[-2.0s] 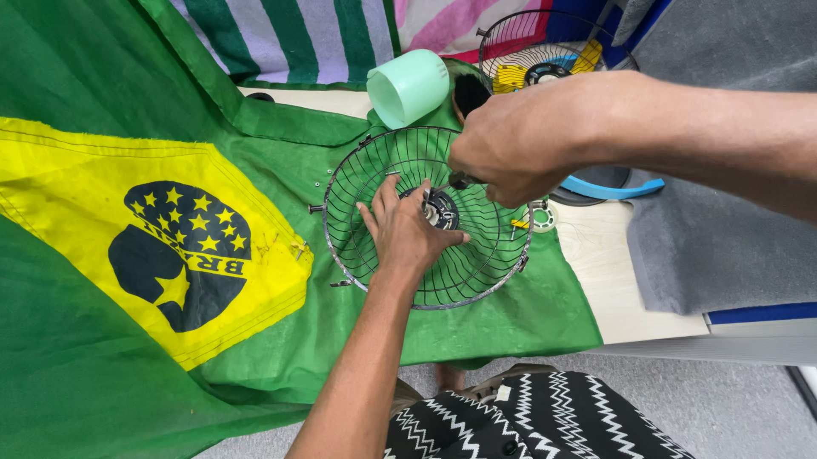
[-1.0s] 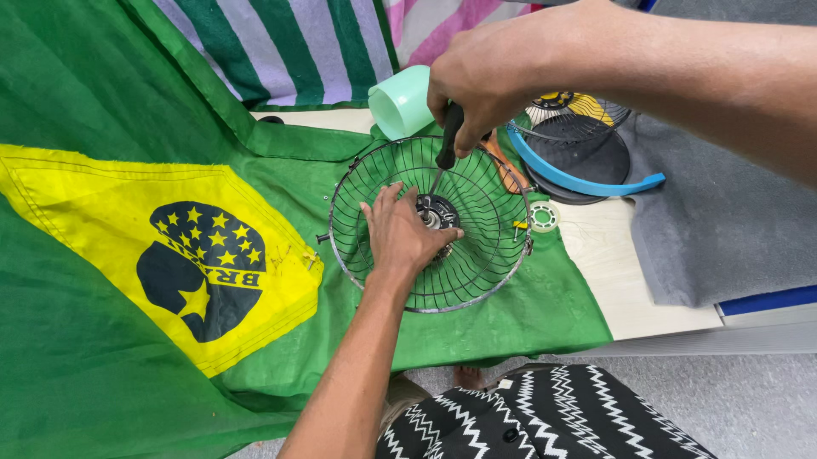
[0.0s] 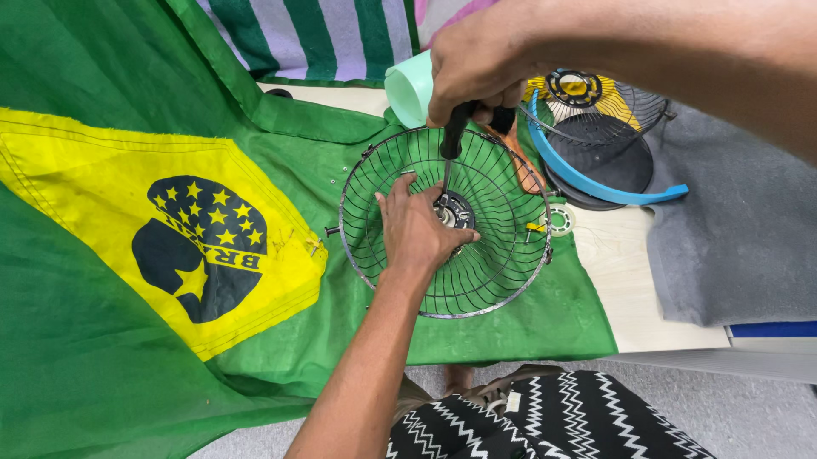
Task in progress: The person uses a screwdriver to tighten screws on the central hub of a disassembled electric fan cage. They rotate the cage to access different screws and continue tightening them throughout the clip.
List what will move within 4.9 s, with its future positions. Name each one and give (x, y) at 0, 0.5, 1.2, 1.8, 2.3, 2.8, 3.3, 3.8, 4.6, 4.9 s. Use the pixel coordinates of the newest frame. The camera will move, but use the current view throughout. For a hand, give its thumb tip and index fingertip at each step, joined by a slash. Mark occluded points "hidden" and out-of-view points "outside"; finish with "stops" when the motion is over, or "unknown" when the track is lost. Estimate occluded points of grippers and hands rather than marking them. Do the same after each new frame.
black-handled screwdriver: (451, 144) (468, 145) (473, 151) (471, 153) (479, 147) (480, 150) (468, 157) (467, 150) (459, 157) (458, 161)
right hand: (436, 125)/(471, 123) (492, 138)/(484, 100) (470, 127)/(505, 109) (506, 146)/(485, 118) (490, 126)/(531, 113) (521, 132)/(504, 107) (496, 153)/(493, 131) (481, 143)/(518, 125) (490, 141)/(502, 123) (476, 168)/(486, 141)

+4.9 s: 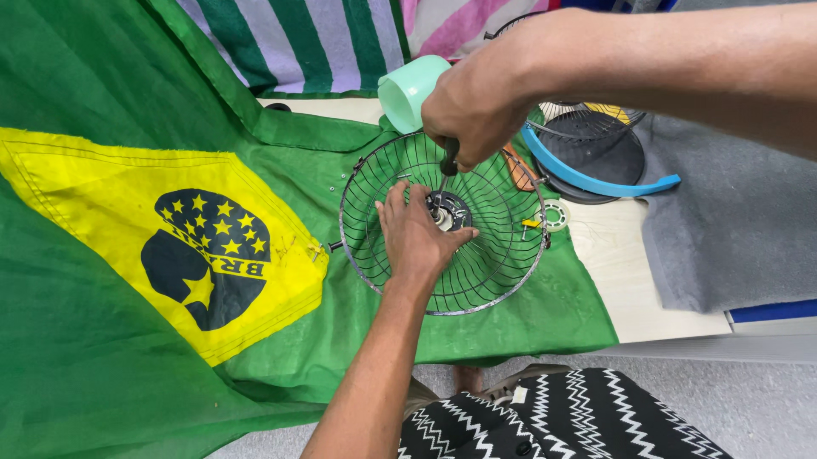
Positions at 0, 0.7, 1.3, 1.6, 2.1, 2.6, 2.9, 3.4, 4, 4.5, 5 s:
black-handled screwdriver: (449, 163) (449, 161) (462, 175) (458, 180) (452, 160) (458, 157) (472, 157) (505, 161) (520, 186) (513, 158) (514, 165)
left hand: (475, 235)/(427, 192) (476, 235)/(427, 191) (477, 237)/(433, 196) (477, 236)/(435, 191) (478, 234)/(436, 196) (477, 237)/(443, 216) (478, 238)/(443, 216) (478, 244)/(431, 189) (470, 235)/(440, 198) (456, 227)/(436, 187) (436, 194)/(424, 153)
right hand: (467, 170)/(476, 143) (442, 160)/(473, 150) (481, 184)/(485, 161) (491, 184)/(497, 165) (453, 173)/(448, 194) (440, 161)/(441, 175) (460, 153)/(462, 170) (508, 180)/(511, 160) (540, 205)/(540, 177) (522, 155)/(536, 129) (523, 161)/(543, 136)

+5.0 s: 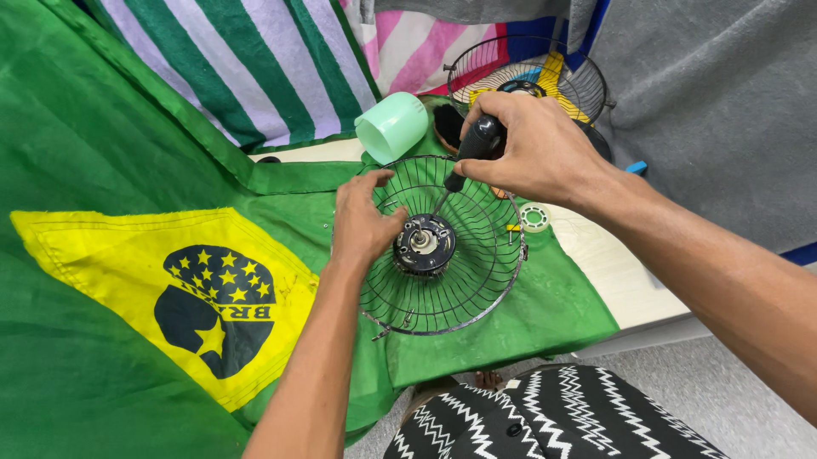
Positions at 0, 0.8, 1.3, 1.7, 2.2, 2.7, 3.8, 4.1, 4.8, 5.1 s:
black-handled screwdriver: (458, 176) (441, 170) (432, 166) (437, 172) (438, 169) (413, 161) (403, 174) (399, 168) (398, 168) (390, 167)
black wire fan cage with motor: (425, 244) (434, 220) (437, 216) (438, 223) stops
left hand: (404, 211)/(388, 175) (366, 200)/(370, 204) (349, 178)/(392, 193) (366, 186)/(405, 201) (399, 206)/(393, 179) (429, 243)/(433, 194) (430, 246)/(426, 202) stops
right hand: (464, 172)/(481, 146) (453, 169)/(476, 144) (445, 164)/(468, 141) (450, 171)/(471, 144) (449, 167)/(462, 131) (421, 154)/(415, 136) (401, 165)/(433, 168) (387, 151)/(413, 159) (421, 179)/(399, 152) (415, 159)/(408, 153)

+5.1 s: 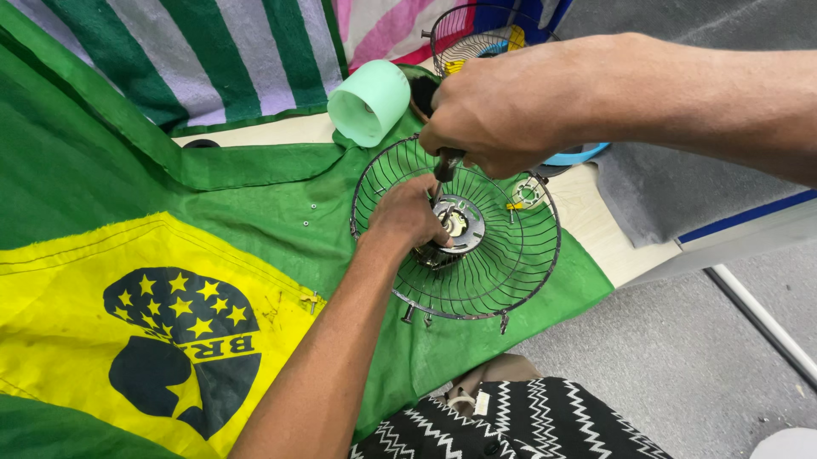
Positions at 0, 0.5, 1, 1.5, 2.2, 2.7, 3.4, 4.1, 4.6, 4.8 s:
black-handled screwdriver: (446, 167) (467, 159) (467, 175) (467, 167) (463, 166) (476, 169) (466, 161) (462, 162) (455, 172) (453, 170)
right hand: (484, 156)/(464, 149) (495, 150)/(502, 137) (474, 164)/(530, 163) (510, 162)/(472, 133) (452, 145)/(499, 129) (502, 162)/(495, 134) (491, 161)/(472, 131) (455, 140)/(506, 146) (481, 188)/(478, 149) (483, 175)/(463, 157)

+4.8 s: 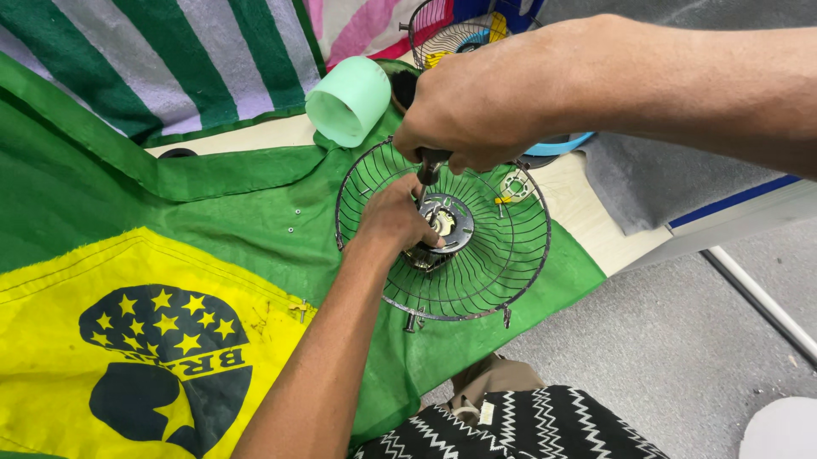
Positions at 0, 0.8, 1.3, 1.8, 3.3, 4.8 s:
right hand: (459, 172)/(439, 155) (429, 161)/(472, 132) (434, 156)/(446, 106) (472, 160)/(438, 155) (445, 157)/(492, 162) (433, 145)/(463, 132)

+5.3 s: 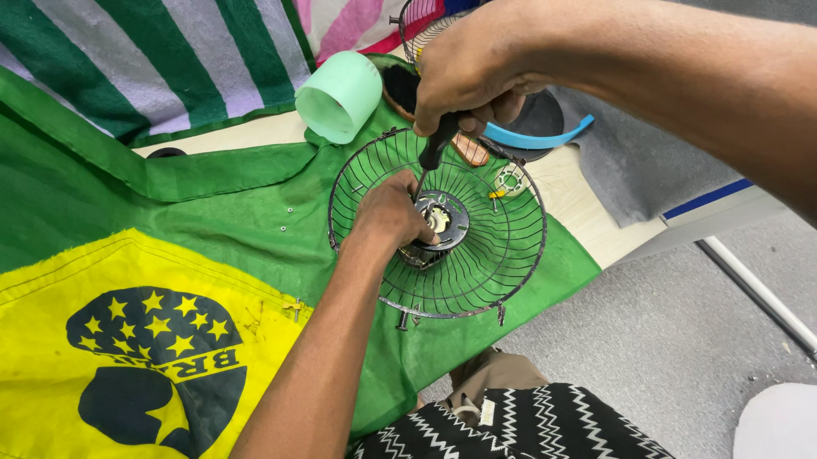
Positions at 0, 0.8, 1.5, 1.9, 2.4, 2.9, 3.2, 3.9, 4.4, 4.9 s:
black-handled screwdriver: (431, 154) (496, 157) (509, 212) (505, 223) (496, 219) (494, 220) (496, 220) (499, 209) (498, 179) (499, 184)
black wire fan cage with motor: (437, 222) (439, 220) (443, 224) (445, 226) (436, 219) (431, 222) (431, 218) (431, 218) (443, 205) (423, 208)
left hand: (436, 246)/(412, 205) (435, 239)/(415, 189) (459, 289)/(423, 194) (453, 265)/(426, 208) (359, 240)/(346, 207) (352, 238)/(340, 204) (347, 228)/(349, 220) (331, 252)/(357, 240) (462, 262)/(398, 194) (446, 238)/(408, 202)
right hand: (428, 133)/(470, 128) (513, 152)/(532, 170) (527, 229)/(532, 218) (526, 244)/(529, 232) (514, 239)/(519, 224) (512, 241)/(514, 228) (517, 243)/(518, 230) (524, 232)/(527, 214) (526, 201)/(533, 180) (529, 203)/(532, 180)

